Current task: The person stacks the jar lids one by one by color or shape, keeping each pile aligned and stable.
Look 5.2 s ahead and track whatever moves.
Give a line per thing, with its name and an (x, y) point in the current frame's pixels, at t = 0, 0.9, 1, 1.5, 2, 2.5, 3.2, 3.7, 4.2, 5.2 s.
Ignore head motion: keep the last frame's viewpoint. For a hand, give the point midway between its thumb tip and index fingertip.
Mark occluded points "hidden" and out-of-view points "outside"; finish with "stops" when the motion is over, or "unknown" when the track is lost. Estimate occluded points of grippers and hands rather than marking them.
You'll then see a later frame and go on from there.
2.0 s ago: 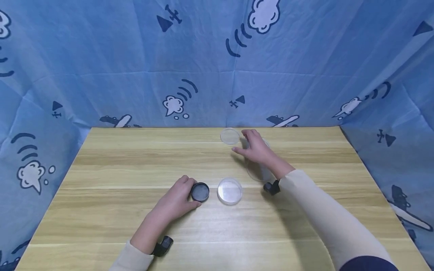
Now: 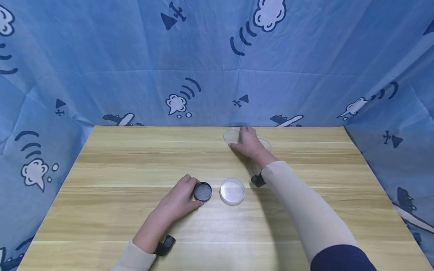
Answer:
small clear round lid: (233, 135) (229, 147) (229, 149) (231, 157) (234, 169) (234, 182) (233, 188) stops
right hand: (243, 136) (238, 146) (238, 149) (240, 157) (243, 170) (244, 183) (241, 189) (241, 191) (241, 191) (254, 175)

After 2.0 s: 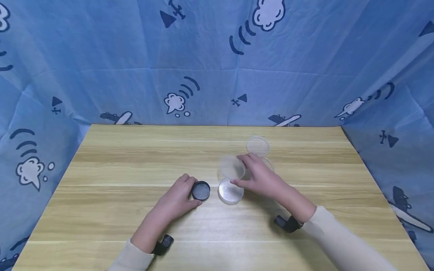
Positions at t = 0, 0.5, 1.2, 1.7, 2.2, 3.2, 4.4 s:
small clear round lid: (233, 168) (233, 181) (231, 187) stops
right hand: (242, 169) (242, 182) (239, 188) (240, 190) (240, 190) (253, 174) (270, 167)

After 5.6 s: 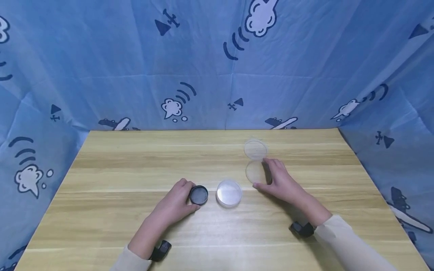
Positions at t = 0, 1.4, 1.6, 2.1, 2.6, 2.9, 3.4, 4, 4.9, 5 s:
large clear round lid: (259, 173) (267, 192) stops
right hand: (266, 171) (274, 191) (273, 192) (273, 194) (273, 194) (273, 194) (273, 194) (278, 174) (270, 155) (268, 153)

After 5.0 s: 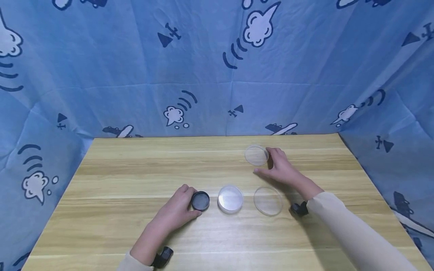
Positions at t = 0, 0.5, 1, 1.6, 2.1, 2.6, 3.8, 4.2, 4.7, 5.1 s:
large clear round lid: (256, 155) (256, 156) (256, 156) (257, 156) (260, 163) (265, 176) (269, 197) stops
right hand: (268, 159) (264, 153) (263, 154) (265, 155) (268, 161) (272, 173) (275, 195) stops

